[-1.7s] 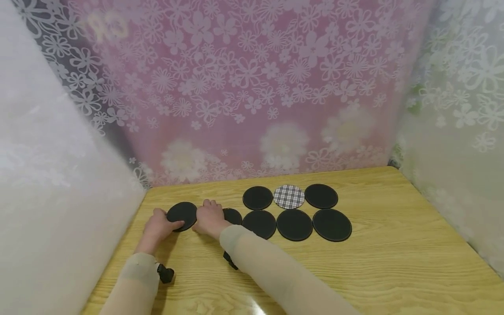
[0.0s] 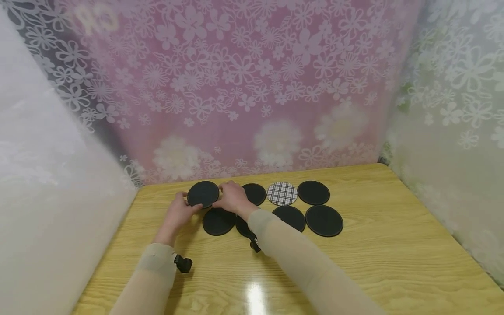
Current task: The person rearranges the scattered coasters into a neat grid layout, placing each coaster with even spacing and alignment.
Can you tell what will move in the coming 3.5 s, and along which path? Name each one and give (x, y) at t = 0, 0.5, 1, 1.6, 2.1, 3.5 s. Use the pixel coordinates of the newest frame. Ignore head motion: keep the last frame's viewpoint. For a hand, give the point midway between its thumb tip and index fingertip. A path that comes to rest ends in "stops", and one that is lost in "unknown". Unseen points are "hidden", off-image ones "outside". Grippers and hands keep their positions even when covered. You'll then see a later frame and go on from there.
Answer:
round black coaster: (203, 194) (214, 192) (220, 191) (221, 192) stops
left hand: (200, 199) (213, 196) (217, 195) (217, 196) (218, 198) (218, 200)
right hand: (220, 196) (231, 193) (236, 193) stops

